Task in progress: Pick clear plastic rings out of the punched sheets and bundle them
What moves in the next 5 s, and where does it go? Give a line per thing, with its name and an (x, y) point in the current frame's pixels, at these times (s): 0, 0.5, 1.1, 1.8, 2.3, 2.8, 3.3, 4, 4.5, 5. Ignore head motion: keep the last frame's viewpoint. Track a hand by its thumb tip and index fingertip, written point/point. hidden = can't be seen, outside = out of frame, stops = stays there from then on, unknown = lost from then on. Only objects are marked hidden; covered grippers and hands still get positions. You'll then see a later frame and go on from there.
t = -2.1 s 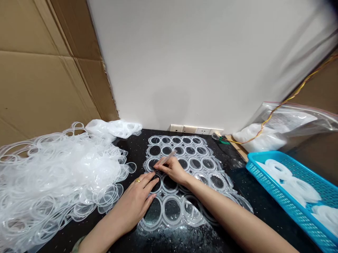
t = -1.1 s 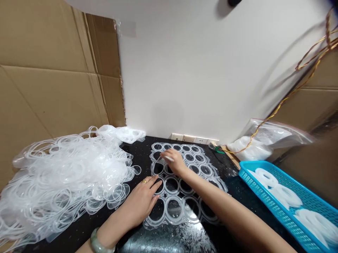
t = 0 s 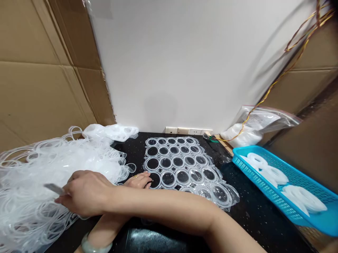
thin metal tweezers: (55, 189) (160, 171) (198, 181) (189, 195) (189, 206) (190, 151) (183, 170) (180, 180) (176, 168) (199, 162)
right hand: (47, 207)/(65, 201) (139, 182)/(139, 182) (189, 193)/(186, 192) (179, 206)/(178, 209) (181, 209)/(176, 211) (182, 154)/(177, 154) (173, 179)/(171, 180) (172, 185)/(170, 186) (170, 165)/(167, 165) (186, 169)/(182, 171)

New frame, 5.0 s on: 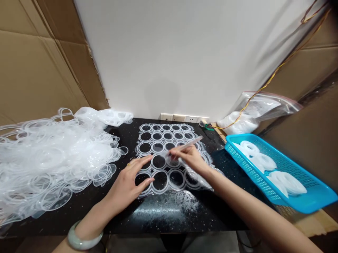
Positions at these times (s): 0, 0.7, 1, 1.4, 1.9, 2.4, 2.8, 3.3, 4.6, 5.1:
thin metal tweezers: (186, 145) (200, 163) (197, 165) (185, 144) (167, 141) (166, 144) (171, 128) (167, 130) (168, 116) (164, 123)
left hand: (153, 180)/(157, 162) (92, 163)/(93, 161) (108, 153)/(111, 149) (156, 163)/(162, 158) (155, 165)/(161, 159) (155, 165)/(161, 160) (155, 167)/(161, 160) (156, 153)/(160, 144) (156, 153)/(160, 145) (156, 139)/(158, 133)
right hand: (172, 152)/(169, 154) (183, 167)/(179, 168) (182, 169)/(179, 172) (172, 151)/(173, 154) (158, 147)/(158, 149) (158, 148)/(157, 151) (165, 126)/(162, 127) (158, 134)/(158, 137) (163, 117)/(160, 118) (156, 126)/(155, 129)

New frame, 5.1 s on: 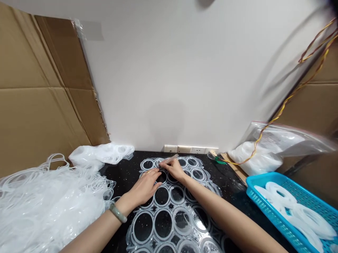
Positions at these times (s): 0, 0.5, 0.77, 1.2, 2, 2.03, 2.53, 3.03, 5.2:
thin metal tweezers: (170, 160) (170, 159) (170, 158) (164, 167) (157, 158) (157, 158) (157, 158) (157, 159) hidden
left hand: (161, 182)/(163, 173) (160, 183)/(163, 174) (161, 184)/(163, 175) (160, 184)/(163, 175) (150, 188)/(153, 177) (150, 188)/(153, 177) (150, 189)/(153, 177) (150, 189)/(153, 177) (163, 228)/(170, 218)
right hand: (160, 164)/(160, 166) (160, 164)/(160, 167) (160, 164)/(160, 167) (159, 166)/(158, 168) (147, 164)/(147, 166) stops

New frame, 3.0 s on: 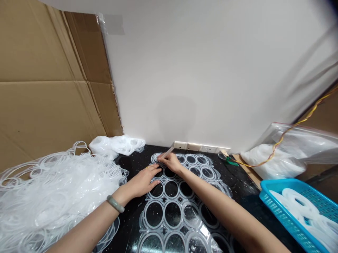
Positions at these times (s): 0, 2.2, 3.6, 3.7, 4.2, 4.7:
thin metal tweezers: (167, 153) hidden outside outside (219, 198) (213, 211)
left hand: (160, 181)/(163, 170) (174, 217)/(179, 209) outside outside outside outside/(205, 247)

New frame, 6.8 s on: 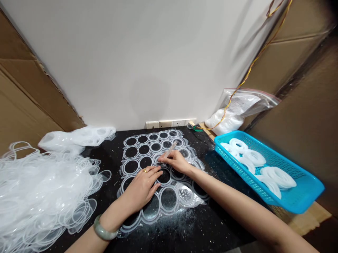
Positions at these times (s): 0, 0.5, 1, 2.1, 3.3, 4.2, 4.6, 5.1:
thin metal tweezers: (169, 152) (164, 146) (163, 138) (164, 123) (159, 132) (34, 175) (113, 152) (195, 177)
left hand: (159, 183)/(165, 173) (159, 186)/(165, 175) (156, 167)/(159, 160) (156, 168)/(159, 159) (153, 153)/(155, 145) (153, 153)/(155, 146) (153, 152)/(155, 145) (173, 180)/(179, 179)
right hand: (159, 159)/(159, 161) (160, 145)/(158, 146) (154, 145)/(155, 149) (162, 124)/(159, 125) (152, 137)/(151, 139) (32, 194)/(53, 189) (99, 174)/(101, 178) (187, 190)/(186, 190)

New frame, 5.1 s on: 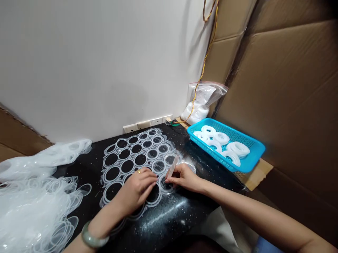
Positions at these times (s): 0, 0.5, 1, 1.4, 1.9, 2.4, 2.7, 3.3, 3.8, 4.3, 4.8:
thin metal tweezers: (172, 169) (173, 174) (176, 185) (178, 184) (175, 148) (168, 157) (167, 158) (167, 164) (168, 142) (161, 146) (161, 147)
left hand: (152, 177)/(159, 175) (164, 212)/(174, 203) (164, 213)/(173, 203) (164, 217)/(173, 206) (162, 208)/(171, 200) (159, 194)/(166, 180) (159, 194)/(166, 180) (159, 193)/(166, 183) (158, 195)/(166, 184) (153, 175)/(158, 166) (152, 176)/(158, 167)
right hand: (165, 182)/(166, 182) (166, 186)/(168, 188) (169, 191)/(166, 192) (170, 179)/(167, 179) (167, 154)/(167, 157) (159, 168)/(160, 171) (159, 167)/(160, 171) (159, 171)/(159, 174) (163, 143)/(161, 144) (151, 155)/(151, 156) (152, 155)/(152, 156)

